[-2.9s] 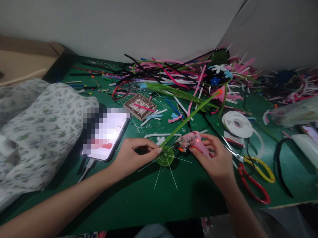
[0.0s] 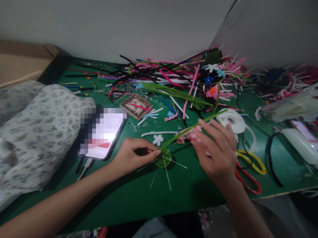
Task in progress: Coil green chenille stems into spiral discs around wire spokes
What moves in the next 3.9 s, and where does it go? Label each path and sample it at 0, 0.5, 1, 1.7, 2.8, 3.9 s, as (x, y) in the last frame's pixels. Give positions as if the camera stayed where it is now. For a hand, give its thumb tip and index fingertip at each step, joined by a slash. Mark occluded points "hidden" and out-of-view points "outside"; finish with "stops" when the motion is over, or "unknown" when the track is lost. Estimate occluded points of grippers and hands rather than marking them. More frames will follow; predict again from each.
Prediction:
green chenille spiral disc with wire spokes: (163, 158) (162, 153) (162, 154) (162, 156) (161, 152) (161, 150)
left hand: (159, 152)/(158, 154) (157, 148)/(158, 149) (157, 149)/(158, 150) (157, 152)/(159, 153) (156, 147)/(156, 151) (158, 144)/(158, 145)
right hand: (195, 141)/(190, 132) (177, 149)/(173, 148) (177, 154)/(174, 153) (171, 157)/(171, 159) (166, 154)/(167, 152) (169, 150)/(167, 145)

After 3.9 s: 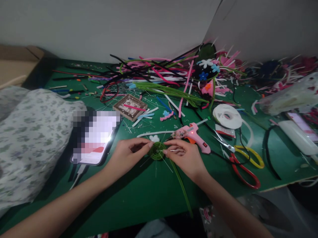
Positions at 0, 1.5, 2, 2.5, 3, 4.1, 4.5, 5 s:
green chenille spiral disc with wire spokes: (158, 151) (161, 148) (171, 160) (162, 166) (160, 170) (161, 174) stops
left hand: (153, 145)/(154, 146) (154, 148)/(157, 144) (153, 155)/(160, 147) (159, 164)/(159, 160) (156, 157)/(156, 161) (154, 164)/(156, 169) (155, 162)/(157, 166) (158, 167)/(158, 167)
right hand: (165, 150)/(164, 145) (170, 144)/(175, 132) (177, 150)/(169, 126) (171, 153)/(146, 133) (167, 152)/(144, 135) (161, 160)/(159, 160) (160, 169)/(159, 161) (164, 163)/(161, 163)

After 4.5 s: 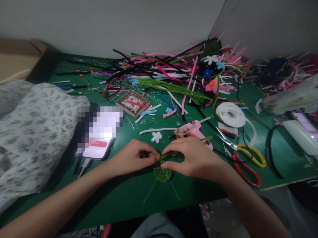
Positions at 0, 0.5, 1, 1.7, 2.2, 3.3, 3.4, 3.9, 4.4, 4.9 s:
green chenille spiral disc with wire spokes: (162, 171) (163, 170) (165, 155) (163, 151) stops
pink hot glue gun: (193, 130) (193, 130) (193, 130) (191, 129) (185, 131) stops
left hand: (158, 158)/(160, 162) (161, 163)/(161, 163) (159, 150)/(158, 150) stops
right hand: (163, 165)/(162, 157) (167, 159)/(164, 159) (205, 118)/(207, 109) (192, 135)/(196, 121) (188, 137)/(191, 124) (189, 138)/(191, 127) stops

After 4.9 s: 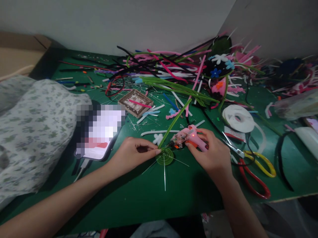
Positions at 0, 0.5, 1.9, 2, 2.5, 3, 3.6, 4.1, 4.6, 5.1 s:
pink hot glue gun: (189, 135) (194, 132) (190, 135) (190, 135) (191, 134) (195, 131) (200, 132) stops
right hand: (190, 142)/(197, 131) (193, 137)/(201, 131) (191, 141)/(197, 133) (191, 141)/(197, 133) (194, 140)/(200, 132) (188, 141)/(179, 135) (177, 149)/(174, 151) (179, 154)/(176, 156) (180, 156)/(177, 157) (177, 165)/(178, 168)

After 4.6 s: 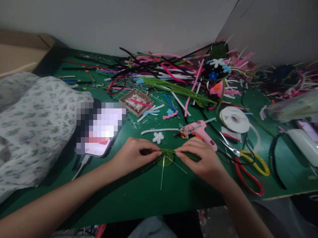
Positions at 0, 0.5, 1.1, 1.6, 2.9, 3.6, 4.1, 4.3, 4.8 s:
green chenille spiral disc with wire spokes: (165, 158) (165, 158) (165, 155) (165, 156) (166, 156) (161, 150) (158, 150) (158, 151) (157, 147)
left hand: (160, 153)/(161, 153) (160, 153)/(161, 152) (159, 151)/(162, 149) (159, 152)/(163, 150) (159, 148)/(165, 144) (159, 149)/(161, 139) (159, 149)/(158, 145) (158, 148)/(159, 143) (159, 145)/(156, 141)
right hand: (179, 153)/(176, 154) (176, 161)/(177, 165) (176, 157)/(175, 158) (174, 151)/(170, 151) (170, 148)/(163, 150) (168, 143)/(163, 142) (166, 144)/(161, 143) (166, 144)/(162, 143) (165, 143)/(163, 141)

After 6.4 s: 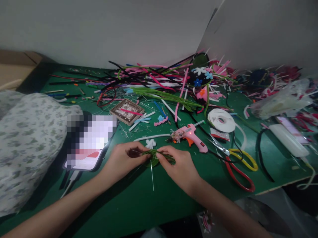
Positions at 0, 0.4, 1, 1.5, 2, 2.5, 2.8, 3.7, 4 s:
pink hot glue gun: (188, 133) (188, 133) (188, 133) (226, 146) (191, 158) (184, 149) stops
right hand: (161, 156)/(157, 153) (193, 158)/(191, 159) (188, 139)/(193, 124) (222, 154)/(236, 139) (196, 163)/(197, 152) (187, 156)/(187, 145) stops

